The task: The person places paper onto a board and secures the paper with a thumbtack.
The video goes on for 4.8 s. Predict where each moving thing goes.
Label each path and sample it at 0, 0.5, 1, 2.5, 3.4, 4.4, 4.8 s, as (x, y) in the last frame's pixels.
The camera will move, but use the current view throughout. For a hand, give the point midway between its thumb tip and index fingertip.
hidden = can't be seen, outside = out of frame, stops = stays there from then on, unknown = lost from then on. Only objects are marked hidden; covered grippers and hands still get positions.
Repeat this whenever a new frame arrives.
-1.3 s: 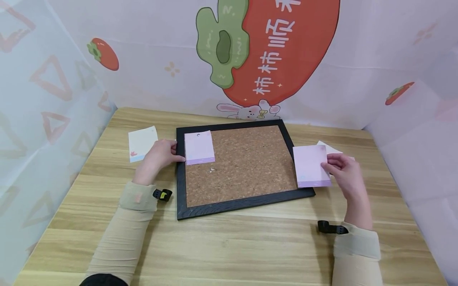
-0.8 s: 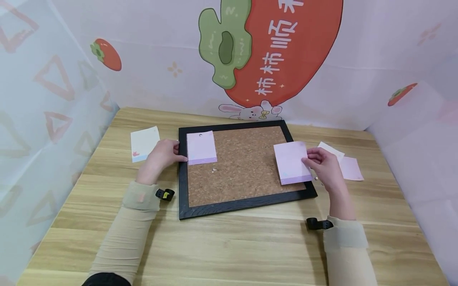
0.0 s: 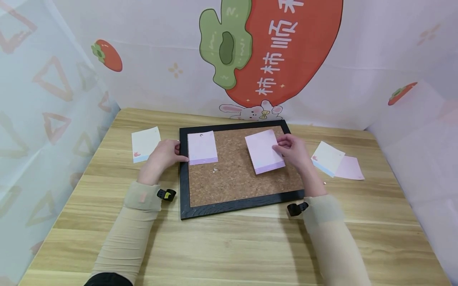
pink note paper with purple strip: (265, 152) (254, 149) (246, 144) (231, 143) (228, 143) (225, 144) (224, 144)
right hand: (272, 144) (261, 143) (254, 139) (238, 138) (236, 139) (232, 141) (231, 144)

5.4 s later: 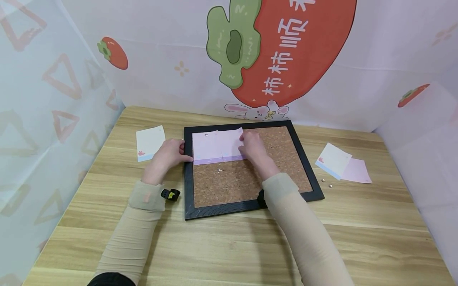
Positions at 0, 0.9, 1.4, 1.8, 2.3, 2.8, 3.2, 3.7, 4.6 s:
left hand: (185, 152) (185, 151) (185, 151) (179, 145) (171, 136) (177, 144) stops

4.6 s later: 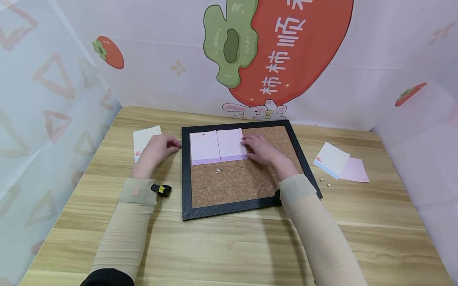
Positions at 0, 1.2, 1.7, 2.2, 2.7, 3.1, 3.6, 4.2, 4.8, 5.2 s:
metal thumbtack: hidden (179, 147) (182, 147) (185, 147) (188, 144) (188, 143) (189, 139) (201, 142) (208, 142) (217, 140)
left hand: (174, 147) (174, 146) (177, 145) (178, 147) (181, 145) (181, 143) (184, 140) (195, 142) (204, 142) (212, 140)

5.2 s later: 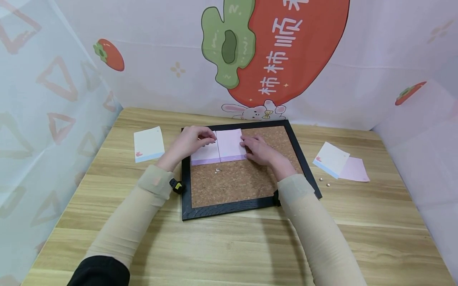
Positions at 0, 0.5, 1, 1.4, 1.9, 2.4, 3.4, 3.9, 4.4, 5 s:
metal thumbtack: (215, 140) (220, 136) (225, 133) stops
left hand: (211, 140) (217, 137) (221, 133) stops

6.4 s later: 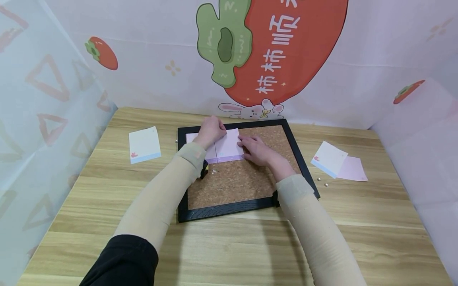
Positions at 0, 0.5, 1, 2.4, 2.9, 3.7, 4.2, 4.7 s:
left hand: (221, 132) (222, 132) (222, 131) (195, 138) (184, 142) (178, 145) stops

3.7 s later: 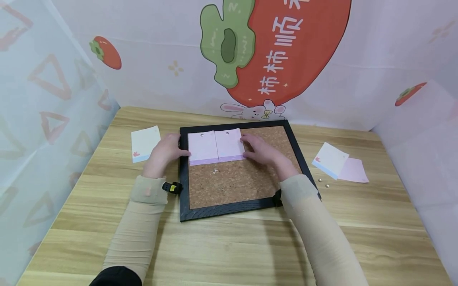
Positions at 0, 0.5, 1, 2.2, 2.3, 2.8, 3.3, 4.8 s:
white note paper with blue strip: (331, 160) (331, 160) (331, 160) (329, 161) (328, 161) (325, 161) (325, 162) (323, 154)
right hand: (238, 146) (251, 145) (284, 146) (325, 154) (325, 155) (324, 155) (324, 160) (331, 146)

